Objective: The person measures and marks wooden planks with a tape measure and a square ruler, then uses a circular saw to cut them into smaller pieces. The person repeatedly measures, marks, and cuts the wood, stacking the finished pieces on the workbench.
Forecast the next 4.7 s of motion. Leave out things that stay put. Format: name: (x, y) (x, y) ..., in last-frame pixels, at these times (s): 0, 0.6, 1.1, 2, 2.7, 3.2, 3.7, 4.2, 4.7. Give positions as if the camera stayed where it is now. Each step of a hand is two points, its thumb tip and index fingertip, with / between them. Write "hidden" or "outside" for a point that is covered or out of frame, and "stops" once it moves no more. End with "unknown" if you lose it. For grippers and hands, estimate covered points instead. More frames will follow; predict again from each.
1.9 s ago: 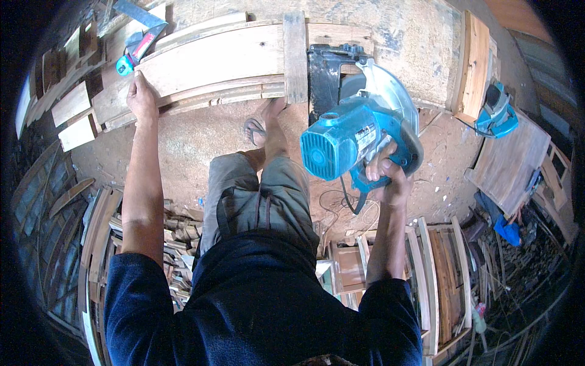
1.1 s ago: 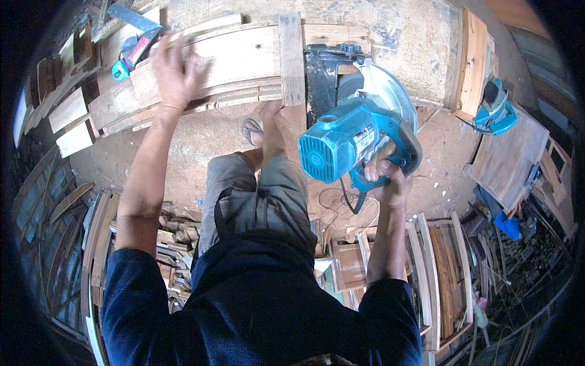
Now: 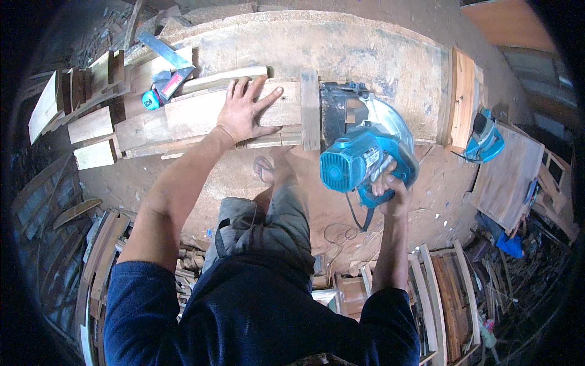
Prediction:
teal circular saw: (367, 146) (370, 135) (372, 123) (409, 57) (433, 74) stops
long pale wooden plank: (267, 105) (267, 106) (268, 108) (266, 112) (263, 112) (263, 111) (261, 111) (260, 108) (223, 124)
small wood offcut: (370, 98) (370, 98) (370, 98) (370, 98) (367, 99) (373, 112) (498, 146) hidden hidden
left hand: (275, 127)/(282, 89) (276, 129)/(283, 92) (279, 129)/(284, 91) (273, 134)/(274, 98) (277, 134)/(276, 98) (277, 134)/(277, 98) (276, 133)/(273, 97) (250, 121)/(231, 83) (158, 136)/(155, 137)
right hand: (390, 177)/(388, 167) (395, 163)/(392, 155) (401, 150)/(397, 140) (430, 77)/(428, 69) (358, 115)/(374, 99) (384, 131)/(379, 127) (480, 174)/(475, 158) (354, 109)/(358, 103) (337, 114)/(335, 113)

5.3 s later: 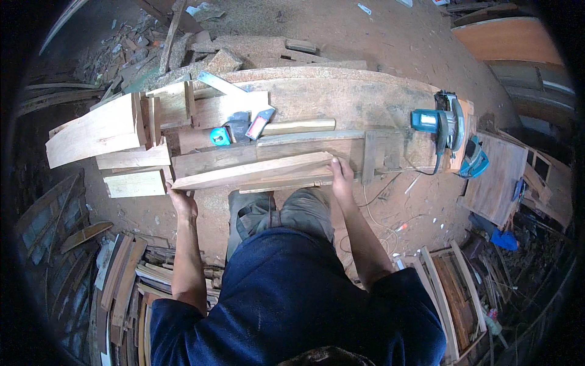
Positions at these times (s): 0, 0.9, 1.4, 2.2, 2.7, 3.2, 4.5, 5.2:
long pale wooden plank: (253, 170) (262, 177) (248, 176) (229, 187) (338, 175) (403, 174) (476, 163) (469, 144)
left hand: (167, 181)/(178, 174) (182, 182)/(189, 177) (174, 188)/(190, 183) (200, 193)/(210, 185) (313, 181)/(313, 170) (377, 174)/(375, 168) (337, 163)/(334, 158) (347, 165)/(335, 162)
right hand: (335, 160)/(330, 157) (347, 169)/(341, 165) (330, 177)/(329, 165) (310, 203)/(309, 183) (329, 212)/(347, 178) (382, 205)/(403, 176) (462, 169)/(473, 164) (454, 145)/(466, 140)

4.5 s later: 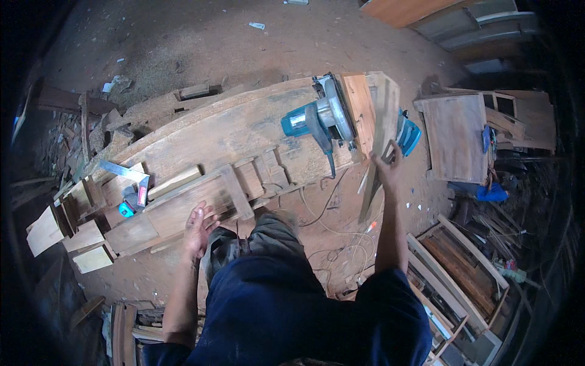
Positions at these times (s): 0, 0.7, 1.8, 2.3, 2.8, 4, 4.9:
long pale wooden plank: (382, 142) (376, 121) (373, 124) (373, 124) (374, 115) (208, 241) (178, 218)
teal electric planer: (409, 134) (409, 134) (355, 210) (289, 163) (294, 161) stops
left hand: (199, 210)/(205, 203) (210, 208)/(212, 205) (199, 215)/(199, 218) (193, 246)/(193, 250) (191, 236)/(192, 240) (132, 247)/(141, 239) (141, 247)/(135, 241)
right hand: (373, 155)/(390, 142) (363, 130)/(379, 116) (367, 223)/(371, 213) (294, 178)/(303, 163) (365, 150)/(378, 143) (263, 200)/(237, 227) (234, 194)/(235, 185)

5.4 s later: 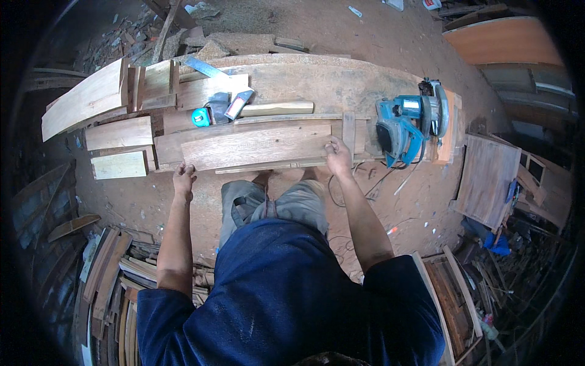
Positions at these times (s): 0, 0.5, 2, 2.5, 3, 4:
teal and pink tape measure: (200, 117) (200, 117) (210, 117) (234, 152) (262, 174) (346, 143)
left hand: (191, 165)/(188, 160) (191, 165)/(190, 160) (214, 119)/(205, 110) (222, 146)/(228, 144) (247, 168)/(250, 167) (183, 155)/(186, 157)
right hand: (327, 145)/(330, 137) (325, 144)/(327, 138) (318, 175)/(323, 165) (252, 164)/(259, 149) (254, 183)/(265, 165) (338, 148)/(351, 139)

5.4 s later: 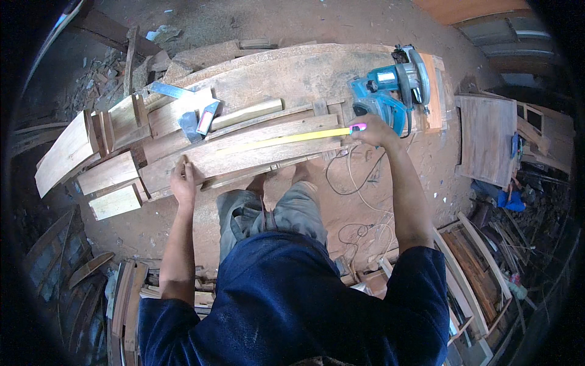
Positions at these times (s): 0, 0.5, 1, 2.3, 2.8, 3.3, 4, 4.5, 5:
long pale wooden plank: (262, 145) (259, 147) (261, 147) (214, 143) stops
teal and pink tape measure: (357, 129) (285, 177) (358, 133) (351, 128) (354, 129) stops
black pencil: hidden hidden hidden hidden hidden (524, 229) (350, 158) (341, 155) (339, 145)
left hand: (188, 164)/(184, 160) (273, 174)/(279, 173) (177, 164)/(182, 164) (333, 129)/(334, 120) (337, 131)/(335, 121) stops
right hand: (350, 138)/(350, 127) (280, 185)/(285, 167) (350, 139)/(357, 128) (345, 133)/(351, 120) unknown

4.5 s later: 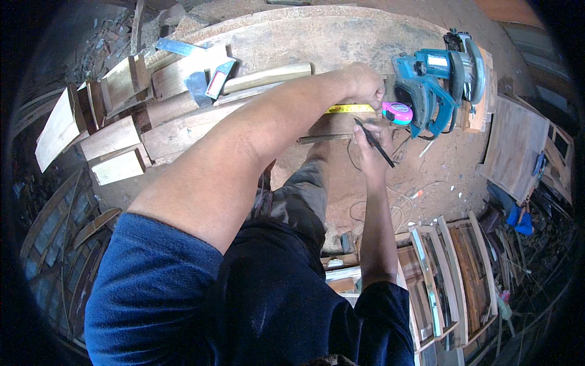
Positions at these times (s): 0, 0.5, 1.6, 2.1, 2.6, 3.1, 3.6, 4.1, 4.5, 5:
teal and pink tape measure: (397, 113) (398, 114) (398, 115) (397, 116) (398, 116) (397, 116) (396, 115) (387, 116) (213, 127) (189, 135)
black pencil: (375, 143) (374, 130) (371, 133) (371, 132) (372, 132) (371, 130) (414, 156) (399, 105) (273, 59) (248, 58)
left hand: (377, 113)/(372, 102) (377, 111)/(372, 98) (375, 110)/(374, 100) (377, 111)/(372, 98) (376, 111)/(374, 97) (376, 111)/(372, 97) (374, 115)/(373, 100) (374, 124)/(390, 98) (226, 136)/(210, 107) (200, 140)/(182, 124)
right hand: (358, 129)/(364, 128) (348, 112)/(360, 125) (345, 113)/(356, 125) (346, 113)/(355, 124) (346, 112)/(356, 123) (346, 112)/(356, 125) (404, 130)/(404, 120) (393, 112)/(395, 108) (259, 69)/(274, 68) (242, 73)/(253, 64)

